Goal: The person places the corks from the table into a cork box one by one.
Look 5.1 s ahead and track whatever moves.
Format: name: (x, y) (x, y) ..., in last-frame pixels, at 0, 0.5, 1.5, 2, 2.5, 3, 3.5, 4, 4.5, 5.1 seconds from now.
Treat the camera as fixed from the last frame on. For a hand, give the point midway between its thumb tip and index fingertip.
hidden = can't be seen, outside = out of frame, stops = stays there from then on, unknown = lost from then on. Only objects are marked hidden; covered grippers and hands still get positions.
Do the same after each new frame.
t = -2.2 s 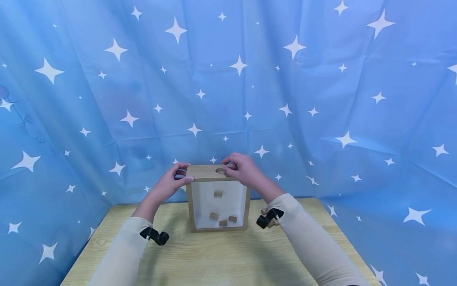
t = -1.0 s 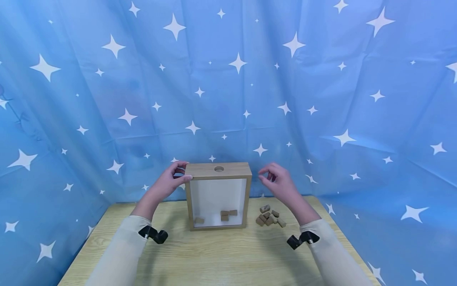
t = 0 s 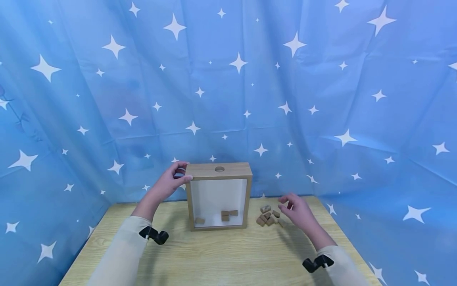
pale wine cork: (282, 222) (282, 222) (281, 222) (282, 220) (281, 213) (275, 209) (270, 204) (267, 192) (260, 176) (243, 164)
right hand: (284, 204) (287, 216) (285, 222) (287, 222) (287, 215) (280, 210) (275, 203) (273, 191) (268, 177) (251, 164)

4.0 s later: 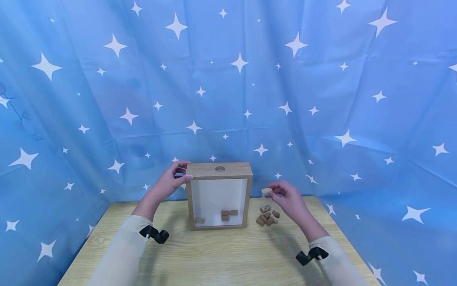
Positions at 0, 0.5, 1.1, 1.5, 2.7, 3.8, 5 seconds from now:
pale wine cork: (267, 191) (261, 176) (244, 164) (233, 162) hidden (218, 220) (218, 220)
right hand: (274, 191) (268, 177) (252, 164) (241, 162) (225, 166) (266, 174) (282, 205)

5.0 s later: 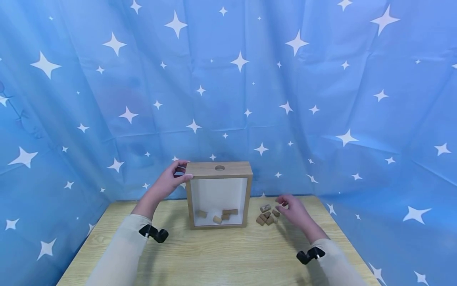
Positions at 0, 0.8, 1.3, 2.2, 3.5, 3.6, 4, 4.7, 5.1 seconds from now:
brown wine cork: (276, 213) (276, 213) (277, 212) (279, 208) (270, 183) (270, 180) (264, 173) (248, 167) (239, 164)
right hand: (282, 204) (281, 213) (282, 213) (285, 209) (276, 183) (276, 180) (269, 172) (256, 167) (247, 165)

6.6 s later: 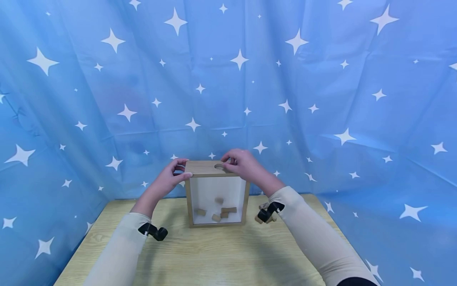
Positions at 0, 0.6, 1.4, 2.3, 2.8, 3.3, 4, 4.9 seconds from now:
light tan wine cork: (273, 217) (273, 217) (273, 217) (273, 217) (273, 216) (273, 216) (275, 214) (271, 203)
right hand: (228, 164) (241, 164) (272, 182) (279, 209) (278, 215) (277, 216) (280, 215) (276, 203)

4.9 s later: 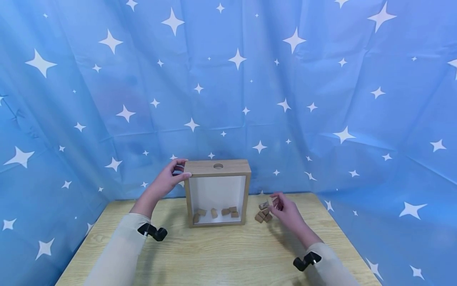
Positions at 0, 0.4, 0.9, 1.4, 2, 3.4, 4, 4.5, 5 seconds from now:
light tan wine cork: (271, 202) (267, 195) (266, 184) (267, 174) (259, 170) (225, 162) (218, 165) hidden hidden
right hand: (275, 202) (271, 196) (270, 185) (271, 174) (264, 171) (234, 162) (226, 163) (230, 164) (244, 167)

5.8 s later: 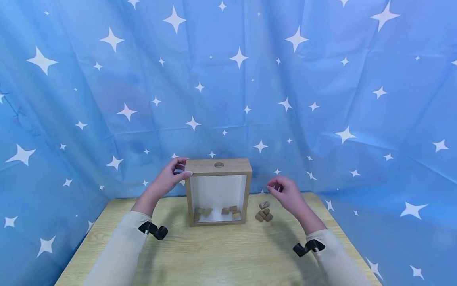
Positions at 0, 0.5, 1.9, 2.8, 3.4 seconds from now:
right hand: (272, 188) (276, 206) (274, 219) (276, 218) (276, 210)

